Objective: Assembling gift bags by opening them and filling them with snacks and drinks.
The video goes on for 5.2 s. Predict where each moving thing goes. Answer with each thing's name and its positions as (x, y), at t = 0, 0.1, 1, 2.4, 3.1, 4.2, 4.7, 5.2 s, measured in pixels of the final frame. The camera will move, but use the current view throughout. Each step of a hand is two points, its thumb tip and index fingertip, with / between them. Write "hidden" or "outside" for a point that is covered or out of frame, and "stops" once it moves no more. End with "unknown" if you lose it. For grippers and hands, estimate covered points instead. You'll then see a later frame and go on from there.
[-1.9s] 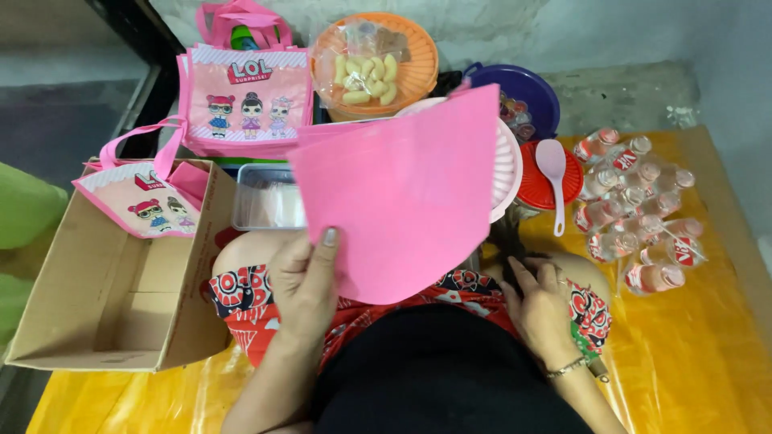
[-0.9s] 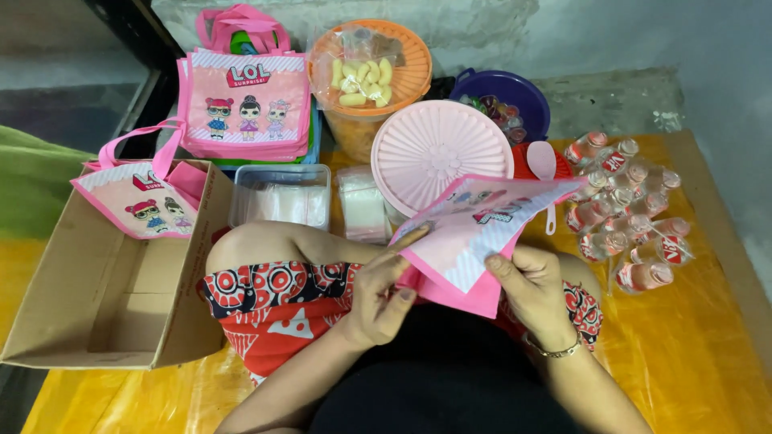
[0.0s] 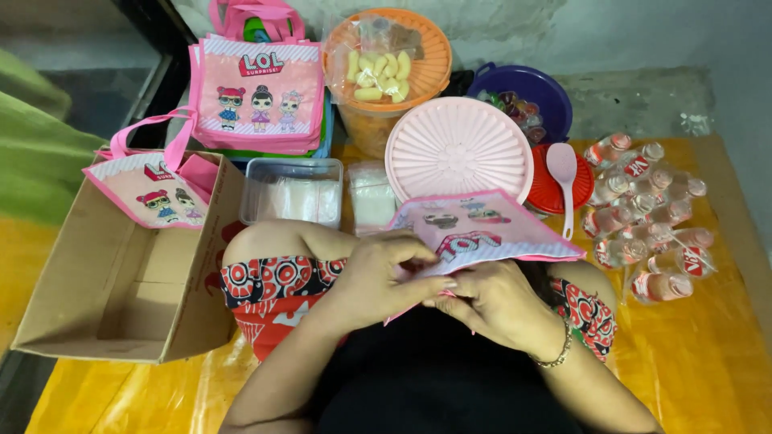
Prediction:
pink LOL Surprise gift bag: (476, 235) (473, 235) (458, 245) (471, 242) (460, 275) (469, 297) (466, 228) (426, 200)
left hand: (449, 288)/(436, 266) (442, 290)/(436, 276) (394, 234)/(386, 210) (401, 247)/(425, 208) (417, 247)/(440, 251) (410, 243)/(400, 254) (383, 214)/(384, 217) (332, 176)/(337, 175)
right hand: (427, 296)/(460, 305) (426, 298)/(458, 312) (477, 256)/(475, 246) (524, 236)/(511, 254) (463, 273)/(443, 215) (488, 273)/(505, 252) (488, 248)/(476, 222) (497, 259)/(495, 274)

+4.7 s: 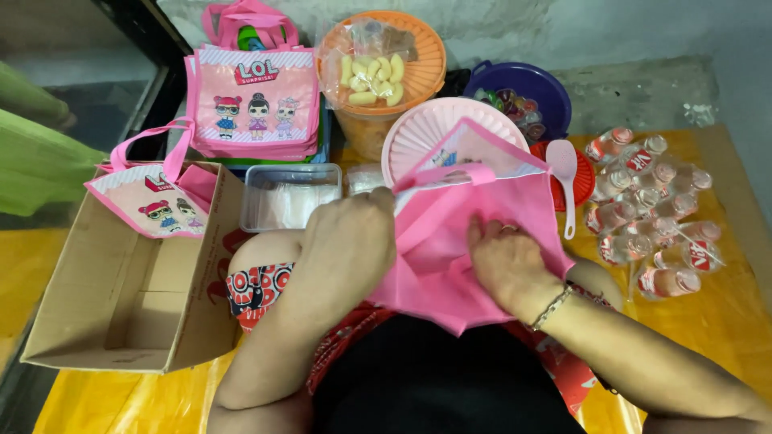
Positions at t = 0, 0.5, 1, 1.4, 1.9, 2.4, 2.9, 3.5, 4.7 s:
pink LOL Surprise gift bag: (464, 229) (422, 203) (397, 156) (405, 143) (426, 160) (494, 129) (504, 154) (512, 152) (521, 85)
left hand: (379, 219)/(380, 222) (327, 181)/(332, 181) (258, 148)/(256, 129) (282, 153)/(281, 123) (297, 163)/(300, 144) (331, 181)/(351, 160) (437, 140)/(447, 128) (430, 196)/(444, 181) (424, 73)/(429, 28)
right hand: (488, 248)/(476, 222) (495, 261)/(493, 277) (540, 261)/(533, 235) (452, 269)/(487, 252) (462, 258)/(435, 232) (570, 192)/(580, 197) (544, 175)/(590, 96) (597, 62)/(601, 49) (453, 181)/(456, 174)

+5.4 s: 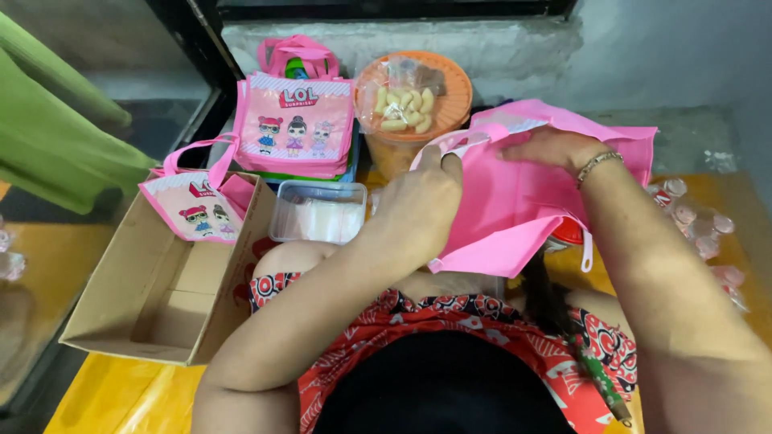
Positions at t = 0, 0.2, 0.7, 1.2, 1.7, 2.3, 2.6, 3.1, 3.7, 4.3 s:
pink LOL Surprise gift bag: (525, 193) (511, 180) (516, 158) (542, 140) (387, 147) (313, 179) (313, 184) (328, 195) (346, 175) (453, 110)
packet of pale yellow puffs: (403, 106) (403, 106) (403, 106) (403, 106) (403, 106) (403, 106) (403, 106) (399, 99) (477, 33) (551, 125)
left hand: (429, 204)/(446, 178) (438, 198)/(440, 158) (433, 167)/(444, 149) (456, 174)/(472, 120) (291, 176)/(318, 111) (248, 216)/(257, 167) (260, 222)/(268, 169) (276, 218)/(287, 171) (296, 210)/(305, 157) (376, 142)/(411, 67)
right hand: (488, 158)/(508, 148) (496, 191)/(508, 147) (508, 278)/(511, 246) (541, 322)/(522, 247) (472, 266)/(474, 189) (482, 205)/(483, 175) (434, 102)/(437, 92) (402, 118)/(398, 67) (472, 39)/(490, 29) (522, 101)/(494, 98)

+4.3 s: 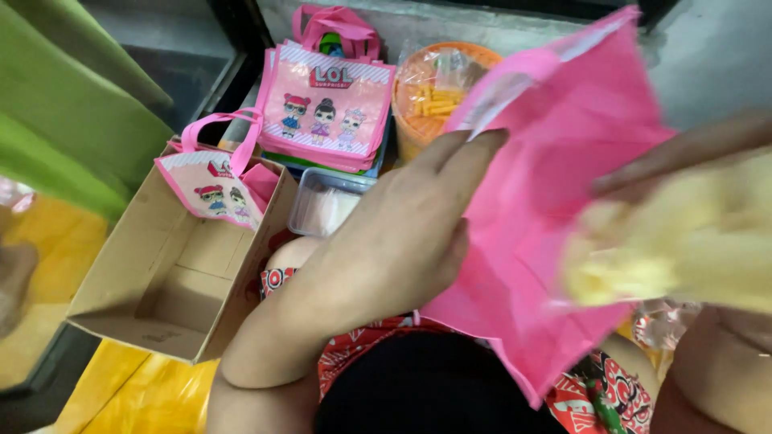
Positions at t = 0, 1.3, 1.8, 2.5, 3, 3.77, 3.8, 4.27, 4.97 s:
pink LOL Surprise gift bag: (549, 205) (556, 193) (555, 194) (532, 175) (532, 166) (531, 165) (531, 165) (544, 172) (547, 203)
packet of pale yellow puffs: (663, 241) (531, 165) hidden hidden hidden hidden hidden hidden hidden
packet of brown snacks: (478, 81) (478, 81) (478, 81) hidden hidden (475, 70) (475, 69) (555, 55) (556, 197)
left hand: (445, 219)/(503, 139) (508, 222)/(523, 158) (495, 240)/(534, 201) (496, 241)/(521, 210) (493, 230)/(517, 201) (493, 233)/(516, 205) (492, 232)/(516, 204) (478, 224)/(502, 188) (484, 234)/(511, 187)
right hand: (635, 206)/(594, 187) (516, 181)/(529, 141) (666, 100)/(658, 60) (449, 111)/(444, 91) (443, 116)/(439, 84) (467, 82)/(467, 67) (467, 81)/(469, 69) (586, 43)/(595, 42) (590, 167)/(562, 145)

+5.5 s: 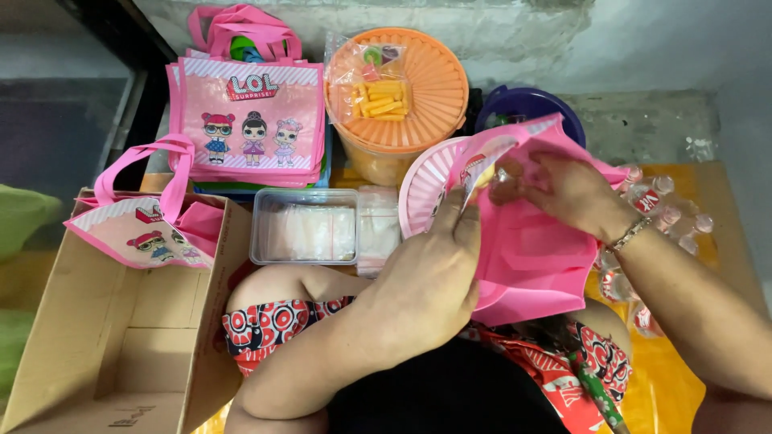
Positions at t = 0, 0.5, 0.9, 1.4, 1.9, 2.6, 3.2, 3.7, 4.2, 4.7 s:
pink LOL Surprise gift bag: (531, 229) (531, 220) (517, 219) (478, 240) (474, 235) (488, 243) (526, 226) (532, 218) (541, 222) (527, 243)
packet of brown snacks: (509, 181) (497, 174) (468, 169) hidden hidden hidden (482, 206) (494, 205) (500, 205) hidden
packet of orange snack sticks: (381, 99) (381, 99) (381, 99) (381, 99) (363, 99) (519, 189) (567, 188) (496, 243) (507, 253) (506, 252)
left hand: (466, 276)/(475, 203) (473, 274)/(470, 199) (463, 275)/(480, 201) (458, 274)/(466, 211) (447, 273)/(464, 227) (459, 275)/(457, 184) (476, 296)/(469, 196) (483, 302)/(480, 208) (485, 302)/(480, 205) (478, 299)/(488, 218)
right hand: (522, 184)/(528, 171) (545, 187)/(553, 178) (411, 52)/(420, 42) (363, 135)/(369, 98) (377, 104)/(378, 92) (567, 189)/(564, 165) (600, 199)/(646, 144) (505, 262)/(515, 232) (543, 273)/(544, 241) (391, 72)/(398, 59)

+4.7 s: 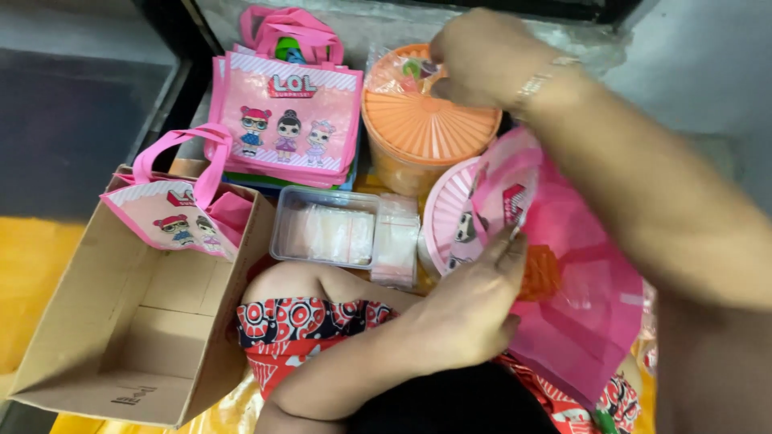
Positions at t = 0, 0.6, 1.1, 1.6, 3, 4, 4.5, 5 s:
pink LOL Surprise gift bag: (561, 265) (496, 259) (497, 261) (550, 250) (555, 252) (553, 258) (558, 246) (557, 243)
packet of pale yellow puffs: hidden hidden hidden hidden (520, 212) (551, 216) (528, 207) (517, 206)
packet of brown snacks: hidden hidden hidden hidden (545, 228) (576, 232) (553, 219) (536, 216)
packet of orange snack sticks: (537, 272) hidden hidden (528, 272) (533, 272) (527, 273) (527, 267) (523, 263)
packet of colorful jelly cups: (410, 71) (394, 59) (409, 63) hidden (490, 258) (509, 261) (493, 258) hidden
small water bottle with red label: hidden hidden hidden hidden hidden (641, 324) (668, 347) (741, 314)
left hand: (506, 316)/(523, 237) (516, 298)/(519, 249) (499, 298)/(508, 250) (499, 294)/(506, 219) (453, 288)/(508, 240) (485, 298)/(499, 252) (491, 308)/(482, 287) (498, 369)/(494, 270)
right hand: (441, 87)/(447, 75) (398, 94)/(378, 55) (391, 74)/(403, 84) unknown

